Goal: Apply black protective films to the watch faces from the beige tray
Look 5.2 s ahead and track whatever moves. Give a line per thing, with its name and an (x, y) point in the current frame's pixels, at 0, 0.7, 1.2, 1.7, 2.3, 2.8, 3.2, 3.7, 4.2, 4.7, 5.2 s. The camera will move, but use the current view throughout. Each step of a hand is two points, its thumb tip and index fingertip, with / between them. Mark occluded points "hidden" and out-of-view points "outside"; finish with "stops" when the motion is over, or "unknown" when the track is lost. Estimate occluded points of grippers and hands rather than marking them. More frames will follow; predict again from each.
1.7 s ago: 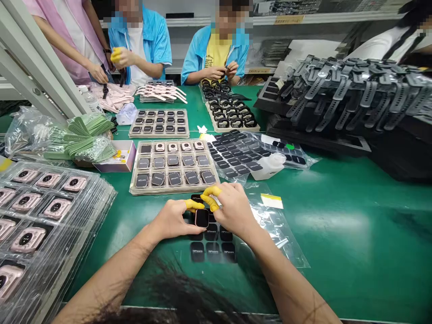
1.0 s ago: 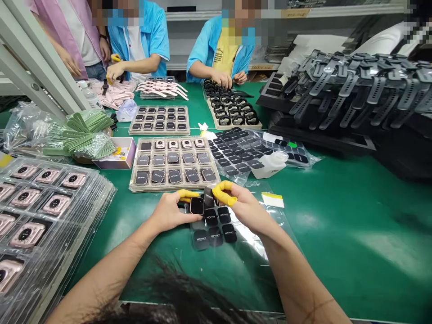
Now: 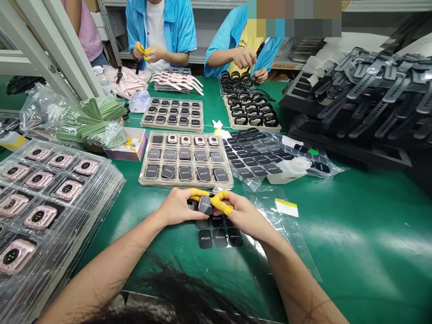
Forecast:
pink square watch face: (204, 205) (204, 201) (204, 201) (204, 201) (205, 202) (181, 152) (156, 140) stops
pink square watch face: (172, 139) (172, 139) (172, 139) (172, 139) (172, 139) (172, 139) (172, 139) (173, 139) (200, 194) (201, 198) (200, 214)
clear sheet of black films: (219, 229) (215, 225) (216, 226) (216, 226) (216, 227) (210, 218) (209, 220) (208, 219) (213, 224) (215, 219) (208, 242)
black protective film: (206, 205) (206, 199) (204, 201) (204, 201) (205, 201) (180, 151) (154, 141) (154, 141) (154, 141) hidden hidden
left hand: (207, 219)/(209, 196) (208, 213)/(206, 193) (207, 213)/(208, 192) (207, 213)/(207, 193) (209, 214)/(206, 194) (206, 205)/(200, 180) (204, 203)/(201, 181) (203, 201)/(199, 181) (208, 210)/(204, 187) (206, 211)/(204, 190) (201, 231)/(209, 207)
right hand: (209, 203)/(212, 204) (209, 200)/(214, 196) (207, 200)/(212, 198) (206, 202)/(211, 198) (205, 194)/(207, 192) (182, 146)/(183, 148) (170, 142)/(172, 140) (166, 144)/(174, 141) (199, 196)/(203, 190) (236, 185)/(239, 186) (237, 208)/(239, 201)

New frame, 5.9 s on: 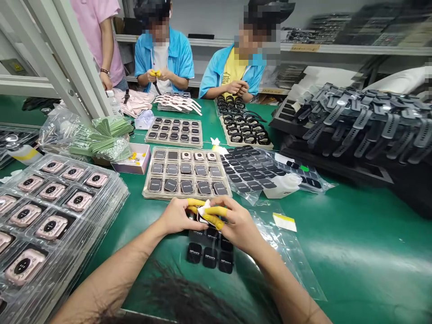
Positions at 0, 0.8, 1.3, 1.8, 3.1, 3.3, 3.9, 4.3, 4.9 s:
pink square watch face: (202, 216) (205, 213) (201, 209) (198, 205) (205, 216) (205, 217) (204, 213) (205, 217) (203, 213)
clear sheet of black films: (211, 247) (215, 243) (210, 224) (214, 223) (216, 241) (215, 241) (215, 240) (217, 246) (213, 241)
small white wiping cloth: (204, 211) (217, 209) hidden hidden (240, 206) stops
left hand: (207, 229)/(208, 208) (207, 227)/(207, 206) (205, 220)/(203, 200) (205, 217)/(200, 195) (205, 225)/(209, 206) (205, 225)/(209, 206) (204, 225)/(207, 205) (208, 230)/(209, 211) (207, 226)/(206, 204)
right hand: (208, 217)/(201, 214) (219, 202)/(217, 202) (224, 206)/(223, 196) (229, 200)/(227, 198) (206, 210)/(211, 210) (206, 210)/(212, 210) (204, 215)/(211, 201) (203, 213)/(207, 201) (207, 213)/(211, 203)

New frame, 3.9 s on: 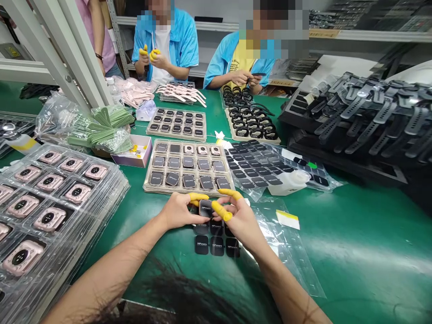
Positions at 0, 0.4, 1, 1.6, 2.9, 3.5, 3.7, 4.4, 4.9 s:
pink square watch face: (205, 209) (207, 212) (205, 209) (205, 206) (206, 209) (206, 208) (206, 211) (174, 150) (175, 148)
black protective film: (206, 209) (207, 212) (205, 208) (208, 206) (206, 209) (206, 208) (206, 211) (174, 150) (175, 149)
left hand: (205, 221)/(209, 201) (209, 226)/(210, 207) (208, 221)/(207, 200) (206, 217)/(207, 197) (207, 220)/(208, 198) (206, 220)/(208, 200) (208, 223)/(210, 204) (199, 212)/(209, 201) (202, 213)/(208, 199)
right hand: (206, 211)/(214, 196) (205, 209)/(209, 197) (209, 209)/(213, 199) (213, 206)/(216, 204) (209, 205)/(213, 207) (204, 211)/(212, 196) (208, 203)/(210, 193) (176, 142)/(180, 142) (183, 152)/(189, 149)

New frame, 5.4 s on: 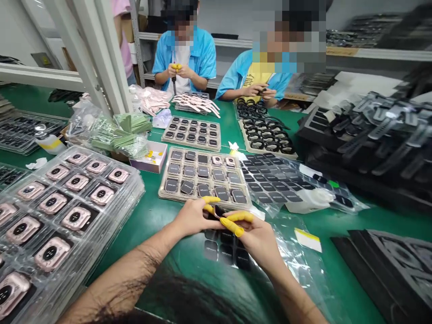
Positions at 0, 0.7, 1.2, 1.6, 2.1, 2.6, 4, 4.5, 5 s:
pink square watch face: (220, 212) (224, 222) (220, 226) (221, 225) (219, 220) stops
clear sheet of black films: (227, 247) (230, 248) (225, 260) (226, 257) (224, 250) (228, 247) (236, 250) stops
small white wiping cloth: (257, 214) (257, 214) (257, 214) (249, 219) (222, 217) (238, 218) hidden hidden hidden
left hand: (228, 231)/(221, 203) (226, 235)/(224, 210) (221, 245)/(224, 219) (224, 243)/(225, 218) (221, 231)/(221, 210) (224, 229)/(221, 209) (222, 232)/(225, 213) stops
right hand: (223, 224)/(226, 220) (226, 217)/(225, 214) (258, 217)/(256, 213) (263, 220)/(260, 217) (225, 219)/(219, 219) (242, 213)/(237, 212) (229, 216)/(230, 216) (228, 215)/(231, 216) (224, 217)/(229, 209)

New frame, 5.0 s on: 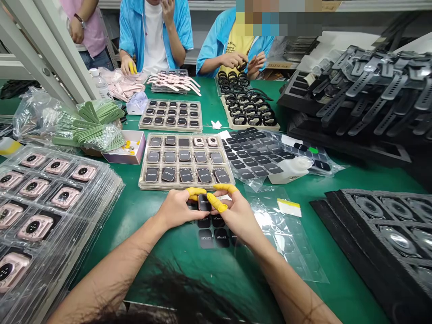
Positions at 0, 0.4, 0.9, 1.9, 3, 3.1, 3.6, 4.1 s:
pink square watch face: (204, 202) (204, 208) (207, 151) (183, 141) stops
pink square watch face: (198, 141) (198, 141) (198, 141) (201, 198) (199, 208) stops
clear sheet of black films: (219, 229) (218, 238) (210, 233) hidden (206, 250) (207, 244) (209, 242) (210, 241)
small white wiping cloth: hidden hidden (223, 199) (223, 199) (223, 199) (221, 197) (196, 205) (199, 202)
black protective film: (205, 202) (204, 208) (206, 150) (183, 141) (183, 141) hidden hidden hidden
right hand: (203, 201)/(211, 191) (202, 201)/(205, 189) (202, 144)/(206, 147) (201, 194)/(205, 188) (237, 205)/(234, 202) (236, 201)/(232, 202) (202, 205)/(195, 206) (204, 200)/(201, 201)

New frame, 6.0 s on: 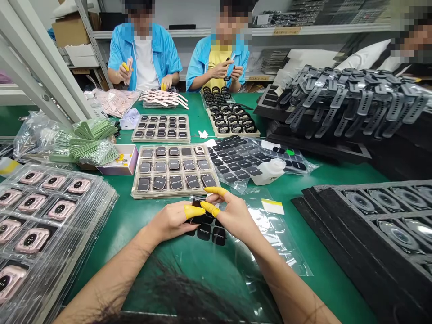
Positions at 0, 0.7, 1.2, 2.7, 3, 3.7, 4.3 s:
pink square watch face: (196, 216) (197, 218) (198, 215) (195, 210) (195, 209) (195, 212) (187, 152)
clear sheet of black films: (210, 226) (212, 227) (216, 224) (204, 222) (204, 222) (198, 231) (204, 217)
black protective film: hidden hidden (207, 192) (195, 210) (195, 209) (195, 210) (187, 152)
left hand: (200, 226)/(205, 216) (202, 229)/(204, 212) (202, 228)/(201, 207) (198, 220)/(197, 200) (199, 221)/(197, 200) (201, 225)/(199, 206) (190, 211)/(198, 199)
right hand: (205, 202)/(204, 193) (205, 197)/(204, 195) (212, 192)/(212, 192) (195, 205)/(200, 205) (196, 203)/(201, 201) (190, 214)/(193, 201) (188, 150)/(189, 149)

